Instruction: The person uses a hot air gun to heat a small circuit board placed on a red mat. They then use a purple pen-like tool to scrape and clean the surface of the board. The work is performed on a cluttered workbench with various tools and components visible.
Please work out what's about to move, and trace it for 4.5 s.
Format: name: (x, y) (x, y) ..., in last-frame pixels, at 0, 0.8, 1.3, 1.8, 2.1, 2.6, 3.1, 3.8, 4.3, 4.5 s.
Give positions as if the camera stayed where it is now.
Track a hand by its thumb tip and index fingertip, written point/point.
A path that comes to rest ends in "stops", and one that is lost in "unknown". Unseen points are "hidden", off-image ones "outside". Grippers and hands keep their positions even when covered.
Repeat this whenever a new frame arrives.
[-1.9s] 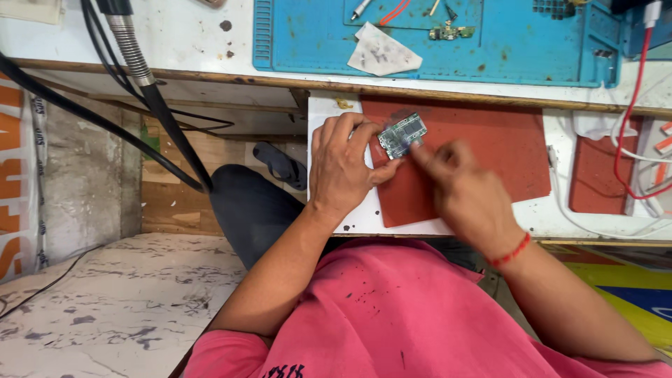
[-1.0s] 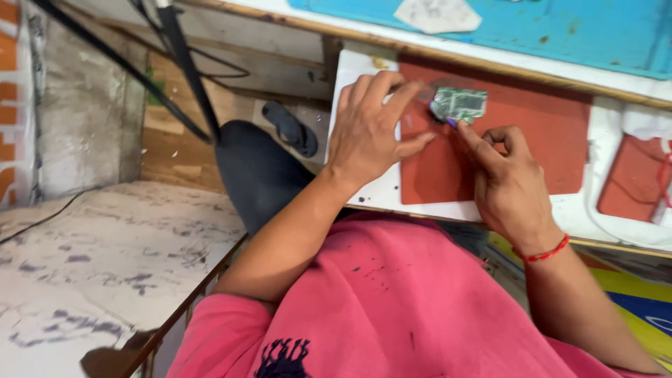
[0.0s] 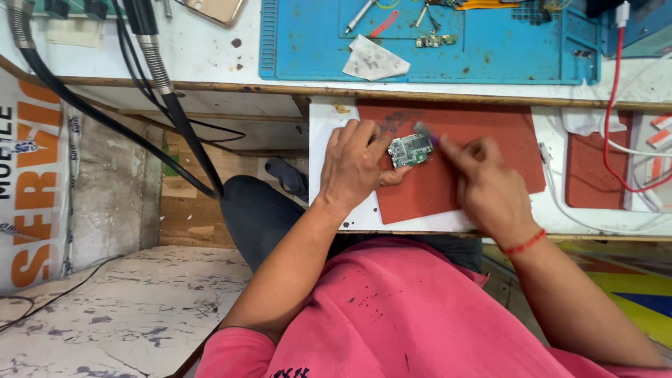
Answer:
purple-handled cleaning brush: (433, 138) (409, 162) (416, 152) (405, 161) (404, 157) (414, 137) (404, 161) (404, 158) (422, 152) (407, 143)
right hand: (468, 171)/(444, 140) (450, 196)/(420, 163) (453, 191)/(423, 153) (444, 189)/(412, 160) (443, 187)/(412, 159) (450, 166)/(422, 135) (442, 189)/(412, 161) (450, 184)/(411, 157) (459, 171)/(430, 150) (451, 162)/(417, 144)

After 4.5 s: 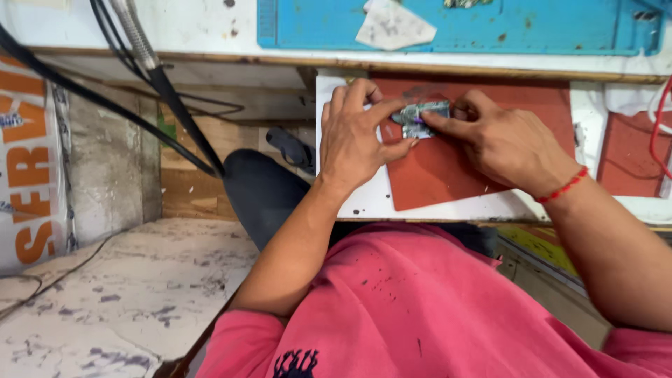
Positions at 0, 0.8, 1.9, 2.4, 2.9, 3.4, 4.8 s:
small green circuit board: (424, 118) (439, 123) (418, 126) stops
purple-handled cleaning brush: (419, 119) (423, 137) (444, 123) (439, 119) (435, 116) (438, 126) (417, 141)
left hand: (412, 144)/(406, 105) (412, 146)/(406, 106) (418, 152)/(396, 118) (417, 148)/(398, 126) (420, 150)/(398, 125) (413, 154)/(395, 124) (410, 157)/(394, 128)
right hand: (468, 138)/(430, 119) (468, 168)/(432, 137) (477, 156)/(453, 118) (476, 156)/(444, 121) (472, 152)/(445, 118) (474, 170)/(446, 129) (458, 177)/(424, 144)

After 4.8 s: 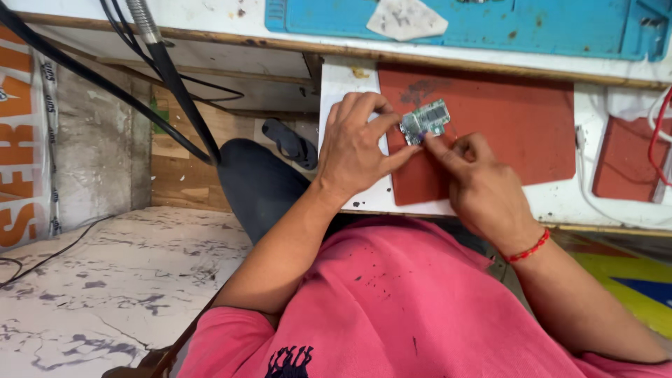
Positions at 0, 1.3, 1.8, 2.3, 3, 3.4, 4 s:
purple-handled cleaning brush: (421, 135) (426, 127) (415, 113) (439, 112) (444, 120) (434, 142) (437, 138)
right hand: (459, 174)/(428, 139) (467, 159)/(434, 128) (455, 154)/(425, 119) (473, 150)/(444, 112) (479, 158)/(452, 120) (473, 178)/(443, 143) (468, 178)/(445, 138)

